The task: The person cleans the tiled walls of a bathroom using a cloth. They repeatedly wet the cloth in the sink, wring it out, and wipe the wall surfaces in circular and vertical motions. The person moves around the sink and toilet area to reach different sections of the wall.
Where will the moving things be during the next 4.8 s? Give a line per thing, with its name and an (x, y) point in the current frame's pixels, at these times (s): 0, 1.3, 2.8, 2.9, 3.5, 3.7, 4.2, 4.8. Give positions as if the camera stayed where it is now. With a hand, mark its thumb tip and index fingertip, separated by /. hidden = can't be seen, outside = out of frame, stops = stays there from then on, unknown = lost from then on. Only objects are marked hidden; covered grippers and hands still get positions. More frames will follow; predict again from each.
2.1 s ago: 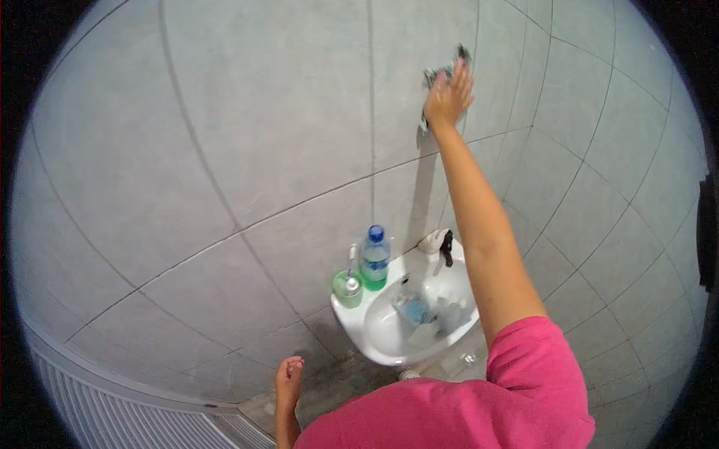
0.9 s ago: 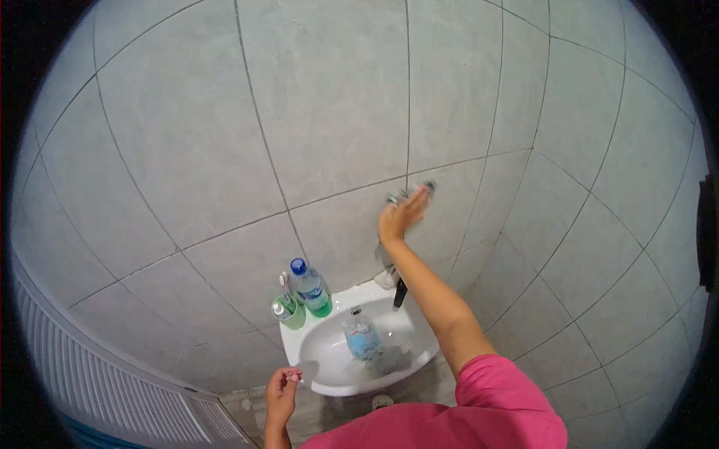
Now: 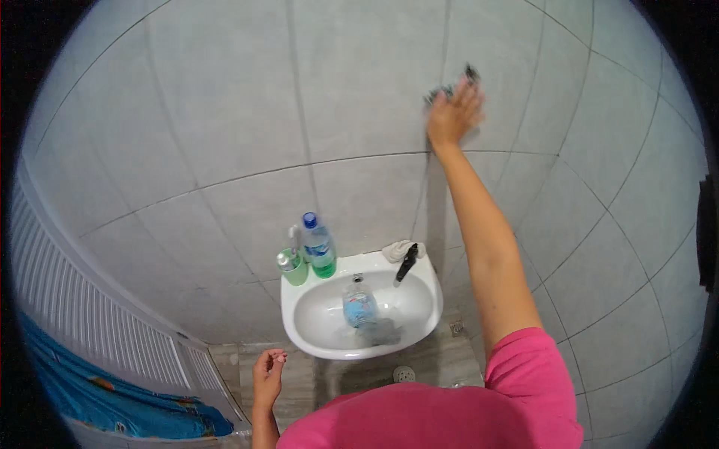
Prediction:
grey-green checkered cloth: (448, 92) (529, 53) (421, 281) (417, 282) (389, 298) (389, 310) hidden hidden
pale grey-white rag: (380, 332) (380, 332) (380, 332) (380, 332) (380, 332) (380, 332) (392, 313) (371, 308)
left hand: (281, 357)/(281, 353) (384, 278)/(383, 276) (413, 271)/(405, 270) (413, 272)/(405, 270) (362, 334)/(353, 307) (362, 327)/(353, 304) (355, 310)/(347, 306) (360, 304)/(353, 307)
right hand: (436, 93)/(464, 78) (522, 55)/(540, 43) (420, 274)/(417, 272) (414, 279)/(412, 277) (388, 279)/(384, 285) (386, 297)/(387, 289) (396, 314)/(393, 296) (367, 314)/(362, 307)

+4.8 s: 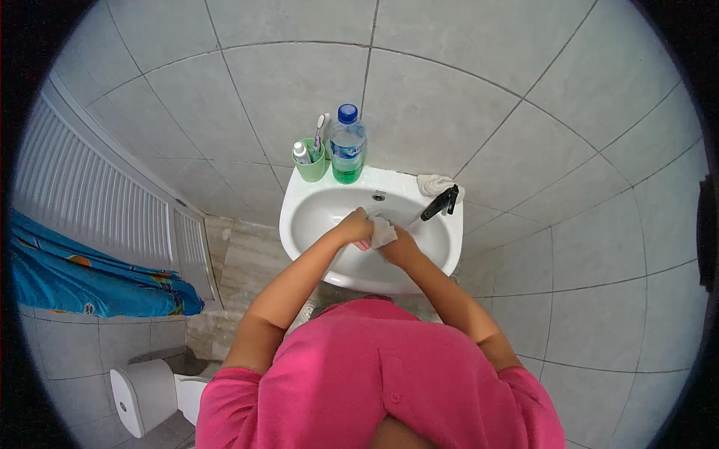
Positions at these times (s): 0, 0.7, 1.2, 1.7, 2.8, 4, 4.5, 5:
grey-green checkered cloth: hidden hidden (392, 245) (369, 237) (389, 201) (388, 250) (416, 256) (422, 196)
clear plastic container with blue label: (373, 236) (376, 225) (344, 228) (317, 232) (332, 234) (392, 188) (406, 176) (399, 181)
pale grey-white rag: (382, 232) (379, 218) (345, 221) (310, 227) (327, 229) (395, 167) (414, 156) (405, 160)
left hand: (372, 223)/(363, 223) (367, 220)/(364, 210) (325, 223)/(330, 207) (300, 224)/(300, 213) (316, 231)/(316, 215) (378, 177)/(371, 166) (391, 171)/(382, 163) (318, 170)/(283, 160)
right hand: (376, 236)/(373, 226) (374, 239)/(374, 228) (389, 232)/(389, 224) (361, 234)/(366, 240) (386, 199)/(387, 202) (393, 245)/(385, 240) (416, 237)/(416, 238) (413, 194)/(425, 174)

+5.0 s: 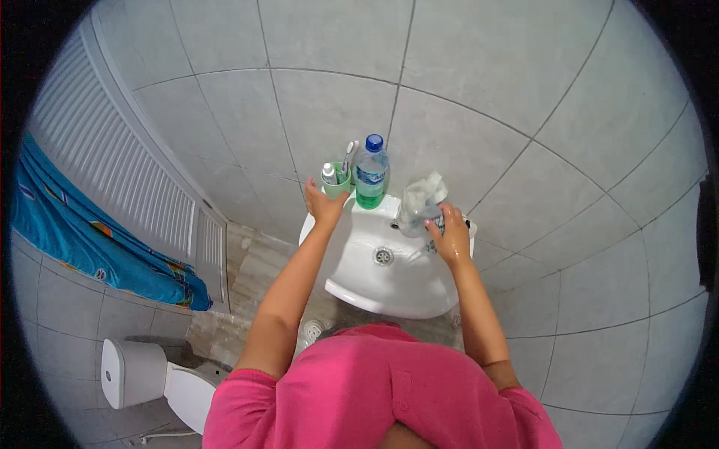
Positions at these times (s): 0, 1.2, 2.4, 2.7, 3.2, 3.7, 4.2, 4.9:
grey-green checkered cloth: (437, 228) (354, 217) (404, 209) (398, 207) (383, 256) (427, 266) (456, 241) (409, 258)
clear plastic container with blue label: (418, 212) (337, 184) stops
pale grey-white rag: (425, 192) (332, 159) stops
green cup with toothbrush and toothpaste: (336, 181) (297, 207) (373, 236) (357, 245) (376, 227) (418, 198) (415, 203) (413, 203)
left hand: (345, 192)/(314, 178) (313, 224)/(300, 198) (384, 248)/(362, 224) (369, 259)/(349, 234) (386, 245)/(372, 213) (425, 213)/(405, 185) (419, 223)/(390, 204) (400, 249)/(408, 252)
right hand: (429, 225)/(442, 208) (348, 212)/(362, 188) (404, 217)/(408, 201) (392, 220)/(387, 209) (390, 254)/(389, 245) (445, 257)/(436, 253) (447, 241)/(456, 232) (418, 245)/(406, 244)

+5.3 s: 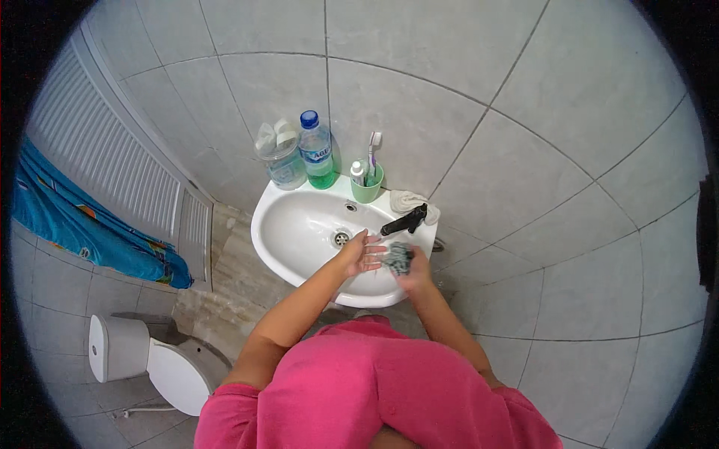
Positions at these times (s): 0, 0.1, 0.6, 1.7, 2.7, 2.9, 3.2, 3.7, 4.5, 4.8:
grey-green checkered cloth: (398, 258) (419, 252) (430, 217) (375, 242) (365, 234) (365, 238) (356, 236) (347, 234) (383, 239) (384, 237)
left hand: (367, 230)/(382, 239) (374, 228)/(389, 237) (381, 231)/(391, 236) (367, 233)/(368, 235) (334, 215)/(331, 225) (335, 214)/(330, 223) (338, 205)/(337, 223) (350, 214)/(351, 231) (357, 218)/(363, 212) (372, 241)/(378, 229)
right hand: (409, 242)/(400, 240) (430, 235)/(421, 231) (424, 215)/(430, 209) (381, 247)/(386, 241) (391, 237)/(388, 234) (385, 241)/(384, 236) (370, 248)/(378, 237) (354, 238)/(357, 225) (407, 248)/(403, 229) (398, 249)/(397, 236)

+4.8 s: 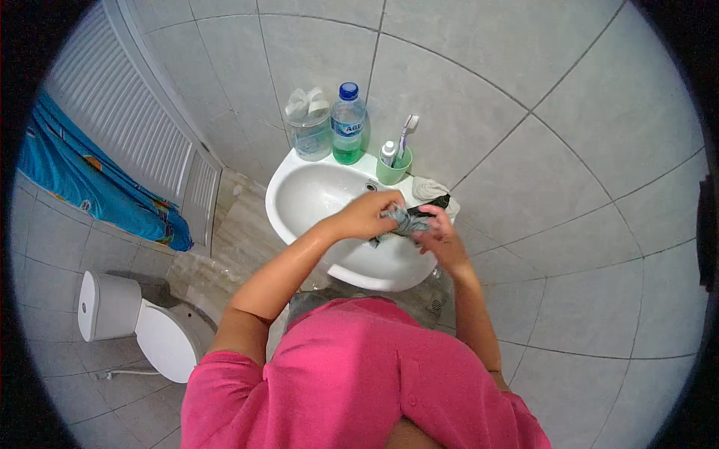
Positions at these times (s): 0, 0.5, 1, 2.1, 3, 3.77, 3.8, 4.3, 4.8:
grey-green checkered cloth: (404, 221) (396, 228) (392, 238) (386, 231) (382, 216) (369, 224) (369, 224) (373, 234) (390, 226)
left hand: (392, 223)/(401, 212) (385, 246)/(393, 226) (382, 230)/(378, 223) (379, 208)/(396, 219) (373, 193)/(393, 214) (368, 198)/(382, 212) (367, 197)/(382, 212) (378, 186)/(402, 220) (383, 223)/(388, 228)
right hand: (416, 235)/(416, 221) (410, 227)/(410, 224) (406, 252)/(413, 237) (384, 249)/(391, 239) (389, 206)/(394, 197) (430, 210)/(434, 218) (429, 207)/(432, 215) (383, 229)/(384, 216) (401, 212)/(394, 196)

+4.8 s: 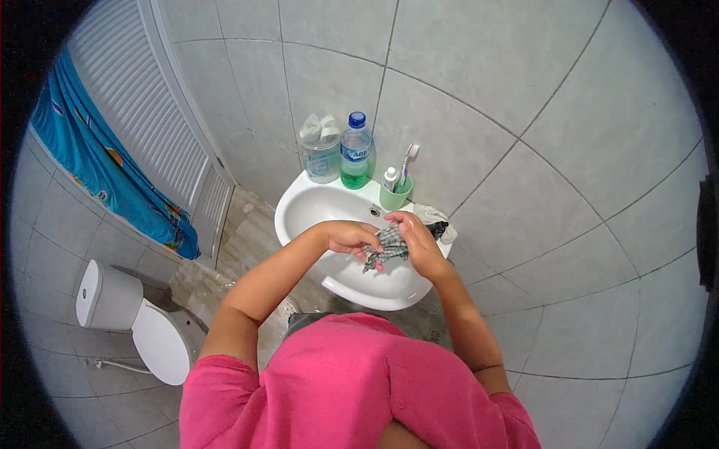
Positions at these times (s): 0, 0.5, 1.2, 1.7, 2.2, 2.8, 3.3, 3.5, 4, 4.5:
grey-green checkered cloth: (388, 246) (398, 238) (394, 247) (403, 238) (341, 238) (213, 209) (196, 192) (197, 180) (235, 201) (264, 217)
left hand: (382, 243)/(386, 248) (389, 252)/(383, 249) (396, 244)/(395, 238) (405, 235)/(404, 230) (352, 229)/(352, 220) (214, 209)/(221, 214) (187, 194)/(201, 192) (185, 176)/(201, 177) (252, 220)/(258, 216) (265, 208)/(269, 200)
right hand: (398, 232)/(393, 218) (404, 243)/(406, 228) (391, 254)/(403, 258) (404, 240)/(408, 253) (344, 230)/(350, 245) (230, 209)/(241, 204) (198, 201)/(202, 201) (203, 183)/(205, 185) (160, 225)/(164, 222) (177, 209)/(184, 208)

